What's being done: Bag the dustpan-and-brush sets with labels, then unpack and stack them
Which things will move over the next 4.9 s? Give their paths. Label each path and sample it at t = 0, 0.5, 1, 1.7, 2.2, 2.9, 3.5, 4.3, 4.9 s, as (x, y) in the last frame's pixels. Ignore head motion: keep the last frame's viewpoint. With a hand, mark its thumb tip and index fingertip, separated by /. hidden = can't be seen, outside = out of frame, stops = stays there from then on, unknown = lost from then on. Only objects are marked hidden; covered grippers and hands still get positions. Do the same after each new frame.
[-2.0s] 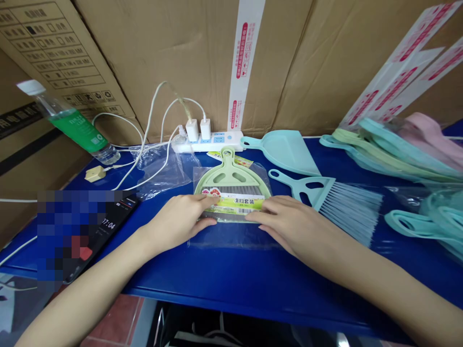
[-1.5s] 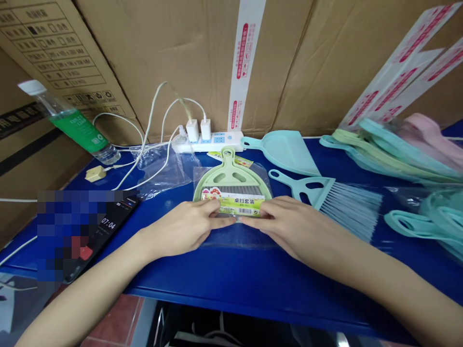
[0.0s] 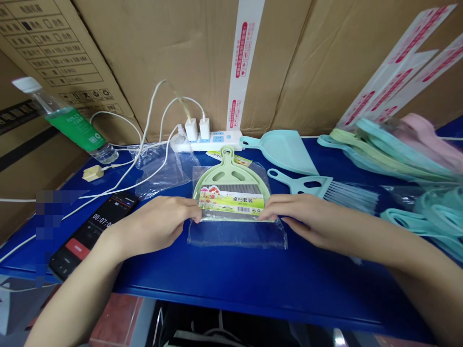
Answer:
left hand: (178, 219)/(198, 228) (183, 222)/(187, 233) (187, 221)/(190, 233) (200, 214)/(201, 223) (195, 207)/(198, 203) (209, 220)/(210, 221) (209, 215)/(207, 223) (202, 204)/(204, 199) (204, 205)/(206, 200)
right hand: (283, 215)/(257, 227) (282, 216)/(254, 211) (276, 212)/(251, 214) (262, 217)/(257, 221) (265, 206)/(267, 211) (253, 221)/(247, 217) (255, 210)/(257, 222) (259, 203)/(261, 189) (264, 195)/(257, 182)

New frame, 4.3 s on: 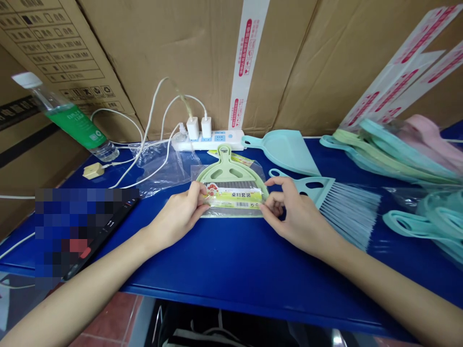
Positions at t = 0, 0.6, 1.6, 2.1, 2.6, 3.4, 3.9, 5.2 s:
green dustpan-and-brush set in clear labeled bag: (229, 186) (230, 186) (232, 184) (237, 187) (235, 187) (235, 187) (234, 188) (234, 196)
left hand: (203, 204)/(206, 198) (205, 204)/(207, 199) (207, 203)/(219, 204) (203, 204)/(216, 200) (201, 199)/(212, 198) (217, 211)/(229, 201) (212, 217)/(231, 208) (226, 228)/(234, 215)
right hand: (261, 203)/(263, 189) (266, 195)/(259, 182) (267, 194)/(253, 183) (274, 197)/(258, 188) (261, 204)/(246, 204) (255, 213)/(238, 204) (252, 220)/(237, 210) (251, 225)/(237, 215)

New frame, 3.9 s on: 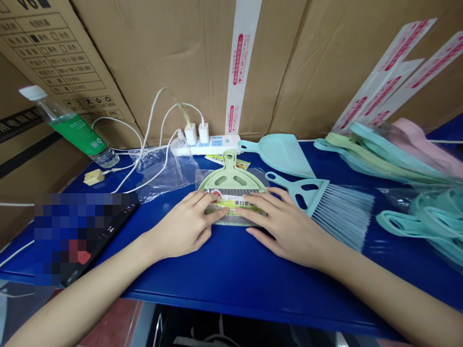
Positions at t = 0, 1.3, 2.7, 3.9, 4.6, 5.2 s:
left hand: (210, 221)/(228, 212) (223, 231)/(231, 218) (200, 225)/(205, 222) (207, 215)/(199, 222) (206, 212)/(199, 219) (203, 212)/(197, 219)
right hand: (249, 223)/(235, 213) (248, 227)/(234, 218) (266, 223)/(257, 225) (266, 207)/(267, 219) stops

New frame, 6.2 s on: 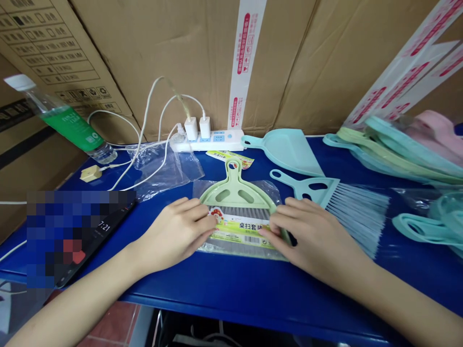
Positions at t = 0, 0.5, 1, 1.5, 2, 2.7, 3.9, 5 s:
left hand: (215, 225)/(212, 232) (213, 230)/(236, 233) (217, 231)/(230, 234) (216, 229)/(231, 234) (214, 230)/(233, 234) (216, 231)/(232, 233) (214, 232)/(229, 234) (190, 221)/(206, 241)
right hand: (262, 220)/(281, 239) (256, 236)/(243, 240) (258, 238)/(243, 240) (253, 241)/(245, 243) (254, 240)/(244, 243) (255, 240)/(242, 242) (257, 244)/(247, 242) unknown

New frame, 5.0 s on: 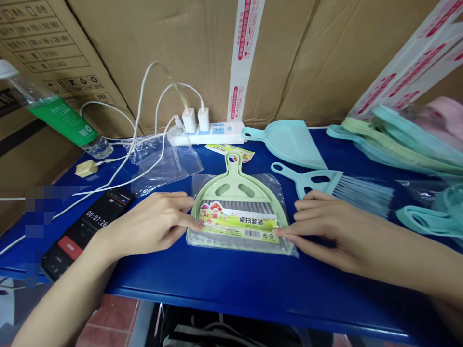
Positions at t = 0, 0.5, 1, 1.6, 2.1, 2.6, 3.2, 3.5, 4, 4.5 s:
left hand: (188, 217)/(205, 236) (187, 217)/(197, 235) (205, 230)/(198, 234) (213, 230)/(228, 229) (211, 231)/(230, 228) (212, 231)/(229, 229) (213, 230)/(229, 228) (215, 230)/(229, 228) (211, 228)/(230, 227) (213, 234)/(230, 229)

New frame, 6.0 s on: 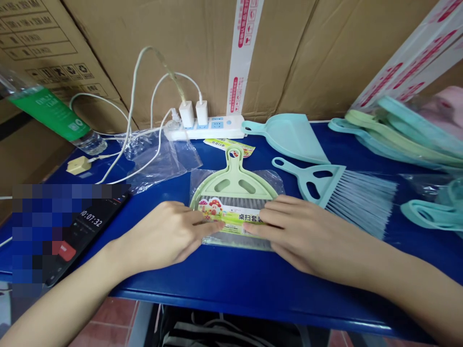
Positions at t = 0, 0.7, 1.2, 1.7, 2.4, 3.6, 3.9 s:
left hand: (205, 228)/(223, 227) (178, 217)/(204, 228) (179, 216)/(195, 230) (202, 222)/(201, 229) (225, 252)/(215, 236) (226, 241)/(230, 229) (218, 235)/(226, 230)

